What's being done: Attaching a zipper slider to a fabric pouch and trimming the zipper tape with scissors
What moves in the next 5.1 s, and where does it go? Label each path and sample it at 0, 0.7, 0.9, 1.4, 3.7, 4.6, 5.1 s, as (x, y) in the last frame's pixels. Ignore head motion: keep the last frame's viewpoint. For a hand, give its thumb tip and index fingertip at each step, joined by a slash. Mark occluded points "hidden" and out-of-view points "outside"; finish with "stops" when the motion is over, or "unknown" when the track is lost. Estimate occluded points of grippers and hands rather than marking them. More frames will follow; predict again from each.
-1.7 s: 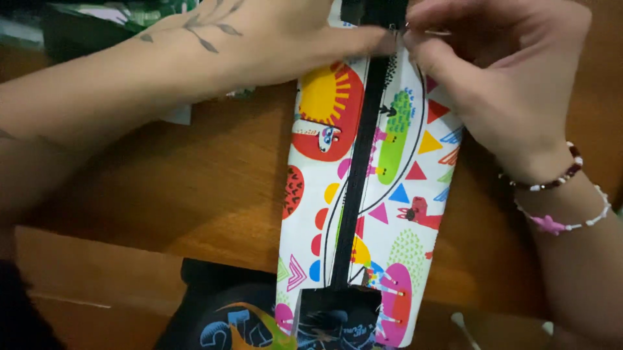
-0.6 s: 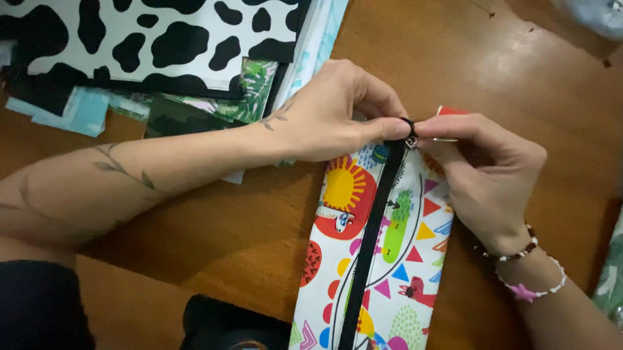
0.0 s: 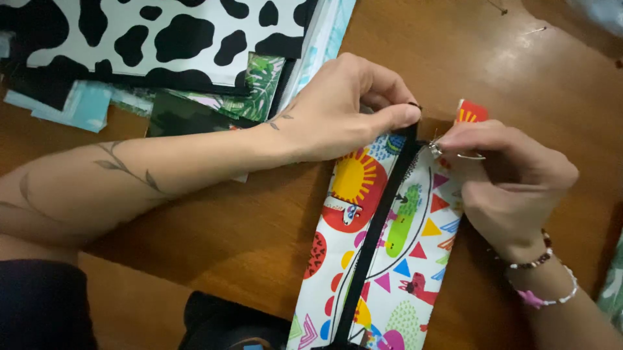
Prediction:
colorful printed fabric pouch: (378, 238) (375, 244) (374, 244) (372, 243) (390, 256) (391, 252) (394, 253)
metal zipper slider with heart pull: (436, 150) (445, 127) (444, 128) (439, 140) (385, 237) stops
silver scissors: hidden hidden hidden hidden (484, 273) (516, 254) hidden
left hand: (418, 113)/(412, 123) (415, 142)/(419, 137) (406, 146)/(399, 121) (404, 167)/(404, 157) (406, 206)/(379, 209) (409, 206)/(362, 213) (400, 212)/(397, 207)
right hand: (455, 143)/(450, 145) (457, 131)/(460, 127) (455, 130)/(461, 127) (449, 134)/(453, 138) (484, 337)/(559, 321) (505, 311)/(570, 322) unknown

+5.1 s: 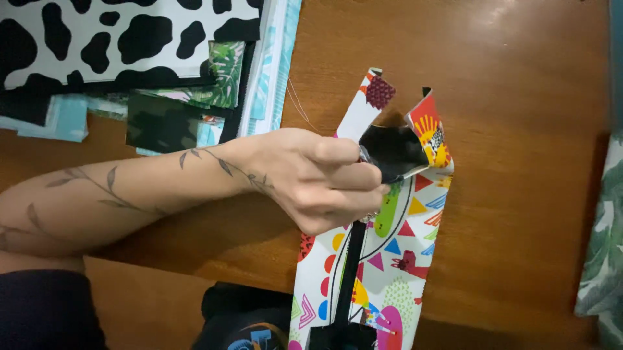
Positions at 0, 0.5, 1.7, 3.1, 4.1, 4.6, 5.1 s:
colorful printed fabric pouch: (368, 233) (375, 239) (383, 229) (376, 256) (371, 248) (385, 244) (386, 251)
silver scissors: hidden hidden hidden (506, 264) (564, 240) (611, 237) outside
left hand: (368, 192)/(370, 185) (371, 194)/(370, 184) (397, 167)/(383, 168) (393, 165)/(376, 170) (390, 168)/(358, 170) (386, 157)/(386, 169) (392, 161)/(389, 169)

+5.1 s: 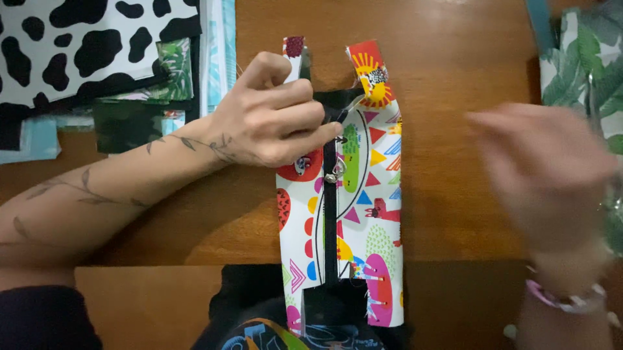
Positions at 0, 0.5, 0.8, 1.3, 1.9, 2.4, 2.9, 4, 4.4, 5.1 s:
colorful printed fabric pouch: (339, 190) (348, 186) (368, 188) (357, 189) (315, 189) (306, 173) stops
metal zipper slider with heart pull: (334, 175) (334, 175) (334, 175) (334, 175) (326, 181) (350, 107) (340, 66) (347, 63) (338, 81) (346, 62)
left hand: (336, 117)/(336, 125) (337, 122)/(336, 122) (329, 103)/(335, 115) (333, 89)/(340, 45) (328, 76)/(313, 87) (313, 32)/(328, 29) (331, 71)/(348, 53) (323, 50)/(319, 38) (331, 75)/(309, 45) (336, 68)/(324, 49)
right hand: (490, 130)/(487, 119) (431, 122)/(423, 117) (568, 270)/(566, 263) (536, 222)/(540, 224) (335, 188)/(333, 175) (358, 124)/(358, 112) (360, 75)/(358, 65) (353, 87)/(356, 56) (345, 112)/(348, 73) (364, 70)/(369, 56)

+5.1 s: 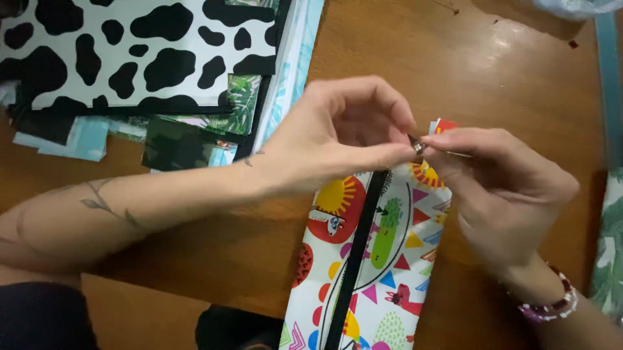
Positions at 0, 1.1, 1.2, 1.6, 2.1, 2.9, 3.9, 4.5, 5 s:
colorful printed fabric pouch: (364, 255) (359, 254) (358, 252) (364, 252) (361, 250) (360, 243) stops
metal zipper slider with heart pull: (419, 147) (399, 157) (404, 156) (408, 151) (415, 146) (400, 150) (380, 162) (384, 160) (381, 166)
left hand: (412, 157)/(403, 134) (390, 146)/(389, 145) (390, 143)/(388, 144) (392, 141)/(391, 148) (403, 158)/(395, 172) (397, 137)/(397, 148) (390, 145)/(389, 150) (391, 147)/(394, 150) (392, 148)/(389, 155)
right hand: (428, 151)/(438, 140) (406, 158)/(412, 150) (410, 157)/(417, 148) (416, 148)/(423, 142) (432, 137)/(426, 135) (406, 151)/(403, 154) (410, 169)/(426, 126) (406, 174)/(403, 166) (403, 177)/(405, 171)

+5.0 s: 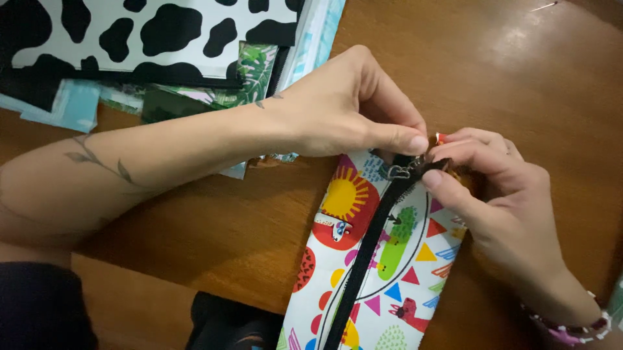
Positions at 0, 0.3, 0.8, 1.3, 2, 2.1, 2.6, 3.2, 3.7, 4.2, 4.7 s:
metal zipper slider with heart pull: (409, 168) (406, 174) (405, 176) (407, 168) (411, 165) (410, 165) (411, 165) (414, 164) (414, 167) (411, 166) (414, 152)
left hand: (427, 149)/(419, 156) (424, 158)/(422, 162) (424, 158)/(417, 162) (423, 150)/(401, 161) (424, 142)/(410, 157) (421, 140)/(405, 159) (422, 139)/(398, 154) (434, 143)/(412, 158) (446, 150)/(424, 162) (434, 140)/(403, 154) (430, 131)/(409, 150)
right hand: (428, 179)/(431, 172) (422, 187)/(428, 180) (425, 174)/(428, 179) (425, 176)/(427, 169) (424, 179)/(433, 171) (423, 181)/(432, 170) (429, 164)/(460, 155) (436, 161)/(473, 134) (429, 168)/(473, 150) (359, 198)/(424, 185) (422, 169)/(422, 159)

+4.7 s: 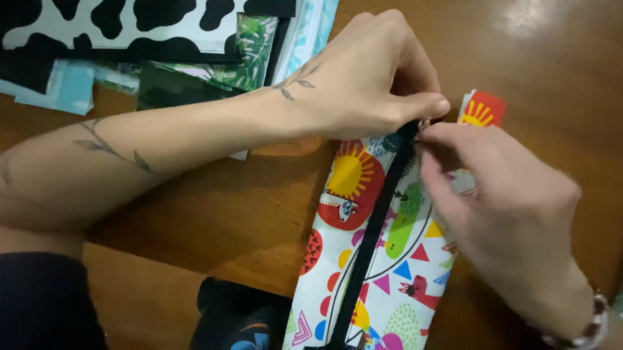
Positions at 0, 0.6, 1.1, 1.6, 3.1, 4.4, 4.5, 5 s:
colorful printed fabric pouch: (377, 231) (374, 235) (375, 231) (379, 232) (391, 236) (400, 234) (397, 230) (395, 237)
metal zipper slider with heart pull: (422, 127) (411, 141) (411, 147) (414, 146) (424, 122) (415, 131) (417, 130) (420, 141)
left hand: (441, 103)/(418, 124) (431, 97)/(411, 110) (437, 101)/(426, 107) (417, 109)/(430, 104) (399, 127)/(389, 141) (360, 314)/(354, 287) (348, 349)/(344, 317) (363, 176)/(396, 133)
right hand: (431, 145)/(431, 135) (405, 166)/(414, 160) (401, 190)/(409, 163) (412, 172)/(417, 162) (433, 120)/(443, 121) (429, 122)/(437, 124) (430, 122)/(438, 124) (430, 150)/(429, 144)

